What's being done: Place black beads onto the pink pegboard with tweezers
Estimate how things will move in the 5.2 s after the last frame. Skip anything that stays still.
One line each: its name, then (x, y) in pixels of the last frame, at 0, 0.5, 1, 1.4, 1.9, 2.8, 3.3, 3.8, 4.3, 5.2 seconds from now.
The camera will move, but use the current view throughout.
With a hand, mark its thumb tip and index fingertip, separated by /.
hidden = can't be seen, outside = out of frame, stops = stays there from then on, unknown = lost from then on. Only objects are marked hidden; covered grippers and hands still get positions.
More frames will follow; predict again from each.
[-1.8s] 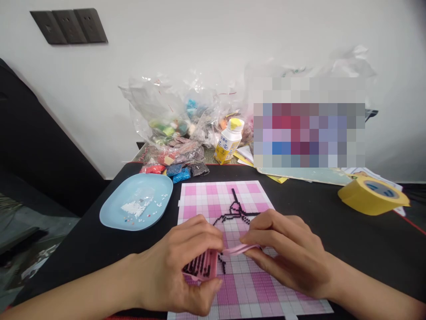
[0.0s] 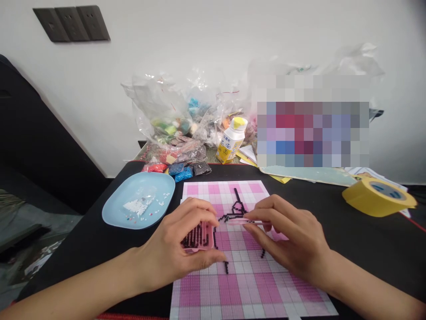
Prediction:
pink grooved bead tray: (197, 235) (195, 225) (195, 225) (195, 228) (198, 235) (199, 241) (199, 241) (200, 242) (199, 235) (200, 238)
pink tweezers: (245, 221) (248, 262) (246, 264) (245, 265) (247, 259) (250, 245) (250, 260) (250, 263) (249, 260) (247, 260)
left hand: (228, 262)/(220, 229) (225, 251)/(216, 215) (224, 253)/(216, 216) (226, 257)/(219, 220) (223, 259)/(222, 226) (229, 269)/(225, 234) (230, 269)/(226, 235) (229, 271)/(227, 238) (229, 277)/(224, 223) (216, 255)/(224, 223)
right hand: (249, 222)/(247, 221) (250, 268)/(249, 260) (246, 271)/(244, 261) (246, 274)/(245, 264) (245, 263)/(248, 257) (248, 247)/(254, 244) (250, 265)/(252, 260) (251, 269)/(253, 264) (250, 264)/(252, 259) (247, 266)/(248, 260)

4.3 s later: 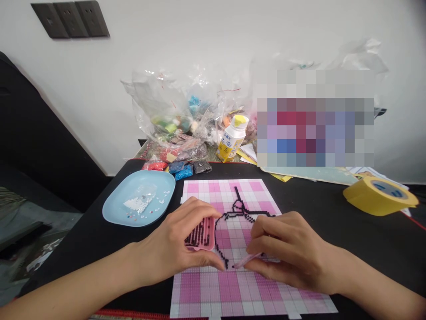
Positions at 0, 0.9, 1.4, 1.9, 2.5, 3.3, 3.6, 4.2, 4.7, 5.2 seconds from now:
pink grooved bead tray: (200, 233) (201, 235) (202, 234) (203, 234) (204, 237) (207, 243) (207, 243) (204, 234) (203, 228) (203, 229)
pink tweezers: (250, 258) (248, 258) (247, 258) (247, 259) (251, 254) (240, 242) (239, 242) (244, 242) (249, 252) (248, 256)
left hand: (230, 274)/(225, 220) (217, 253)/(225, 221) (219, 258)/(226, 216) (222, 260)/(226, 212) (226, 275)/(227, 210) (228, 287)/(229, 208) (227, 287)/(230, 210) (224, 267)/(224, 202) (211, 246)/(223, 199) (208, 246)/(222, 201)
right hand: (251, 261)/(252, 257) (248, 264)/(248, 258) (247, 266)/(246, 257) (247, 266)/(246, 258) (256, 255)/(252, 246) (251, 241)/(237, 236) (249, 241)/(236, 236) (257, 240)/(246, 239) (251, 252)/(252, 249) (247, 259)/(250, 255)

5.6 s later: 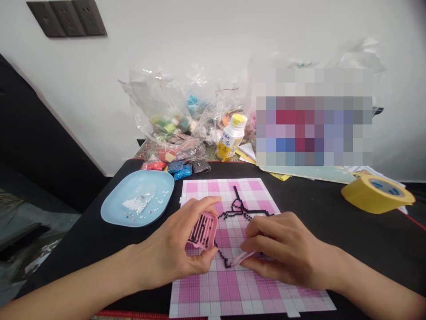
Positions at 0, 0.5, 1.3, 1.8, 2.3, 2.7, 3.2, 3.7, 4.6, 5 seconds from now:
pink grooved bead tray: (202, 229) (202, 231) (203, 234) (207, 244) (208, 245) (206, 239) (204, 232) (203, 231) (205, 235) (205, 235)
pink tweezers: (247, 255) (246, 256) (247, 254) (239, 235) (239, 236) (240, 238) (246, 246) (248, 255) stops
left hand: (208, 247)/(221, 202) (214, 252)/(222, 200) (225, 268)/(222, 201) (226, 289)/(225, 203) (228, 291)/(228, 205) (225, 279)/(224, 201) (212, 253)/(223, 202) (208, 248)/(223, 203) (210, 253)/(224, 208) (209, 252)/(223, 205)
right hand: (246, 259)/(247, 255) (245, 260)/(245, 254) (248, 258)/(246, 251) (253, 234)/(237, 229) (252, 236)/(238, 232) (256, 235)/(243, 234) (255, 245)/(251, 243) (249, 257)/(251, 252) stops

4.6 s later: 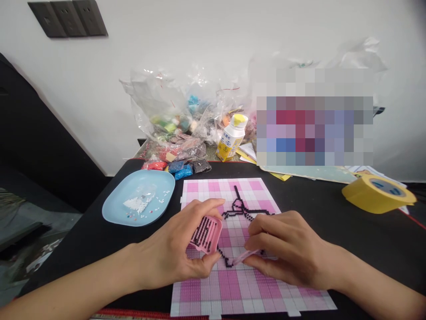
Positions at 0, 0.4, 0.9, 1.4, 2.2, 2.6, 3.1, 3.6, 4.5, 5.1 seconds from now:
pink tweezers: (249, 254) (248, 254) (249, 254) (248, 253) (249, 255) (246, 257) (246, 258) (244, 260) (242, 260) (246, 253)
right hand: (249, 257)/(252, 252) (248, 257)/(251, 252) (250, 257)/(252, 253) (247, 254)/(250, 250) (249, 258)/(251, 253) (244, 261)/(246, 255) (246, 261)/(247, 254) (244, 264)/(244, 259) (242, 264)/(242, 257) (254, 252)/(245, 244)

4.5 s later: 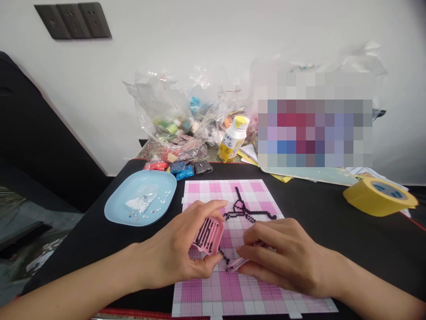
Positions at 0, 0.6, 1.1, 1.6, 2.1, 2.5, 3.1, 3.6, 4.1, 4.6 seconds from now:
pink grooved bead tray: (208, 236) (209, 235) (210, 244) (211, 247) (212, 248) (212, 245) (207, 233) (206, 229) stops
pink tweezers: (244, 260) (248, 254) (239, 241) (236, 236) (234, 239) (239, 243) (241, 253) (246, 255) (237, 281) (241, 292)
left hand: (212, 252)/(228, 204) (218, 259)/(230, 206) (229, 294)/(232, 206) (226, 287)/(232, 208) (227, 290)/(233, 209) (231, 294)/(233, 207) (226, 272)/(225, 201) (221, 253)/(224, 198) (216, 244)/(221, 198) (227, 262)/(222, 199)
right hand: (244, 265)/(244, 258) (256, 253)/(247, 245) (255, 239)/(241, 234) (252, 236)/(235, 231) (250, 238)/(234, 233) (257, 239)/(241, 236) (256, 250)/(245, 247) (262, 250)/(248, 247) (253, 276)/(241, 276) (255, 283)/(243, 282)

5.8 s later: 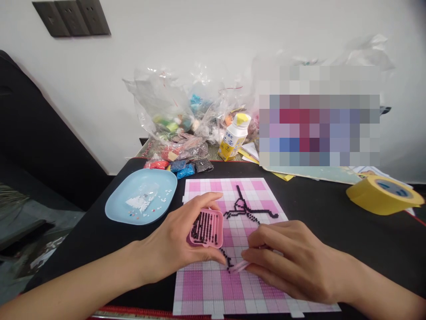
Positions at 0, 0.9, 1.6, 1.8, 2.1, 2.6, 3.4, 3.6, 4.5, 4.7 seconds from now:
pink grooved bead tray: (206, 228) (207, 230) (210, 237) (210, 237) (210, 238) (210, 237) (204, 223) stops
pink tweezers: (244, 264) (244, 263) (238, 240) (238, 240) (239, 241) (239, 243) (247, 246) (246, 257) (245, 267) (244, 267)
left hand: (230, 266)/(222, 195) (228, 274)/(224, 197) (231, 286)/(229, 203) (232, 286)/(229, 203) (230, 287)/(229, 202) (232, 283)/(230, 202) (225, 249)/(219, 192) (224, 245)/(219, 191) (221, 247)/(220, 192) (222, 249)/(220, 191)
right hand: (256, 265)/(247, 260) (254, 265)/(244, 258) (255, 240)/(240, 235) (254, 240)/(238, 235) (255, 240)/(240, 235) (257, 242)/(241, 238) (262, 242)/(251, 240) (260, 255)/(251, 251) (252, 269)/(247, 264) (251, 270)/(246, 262)

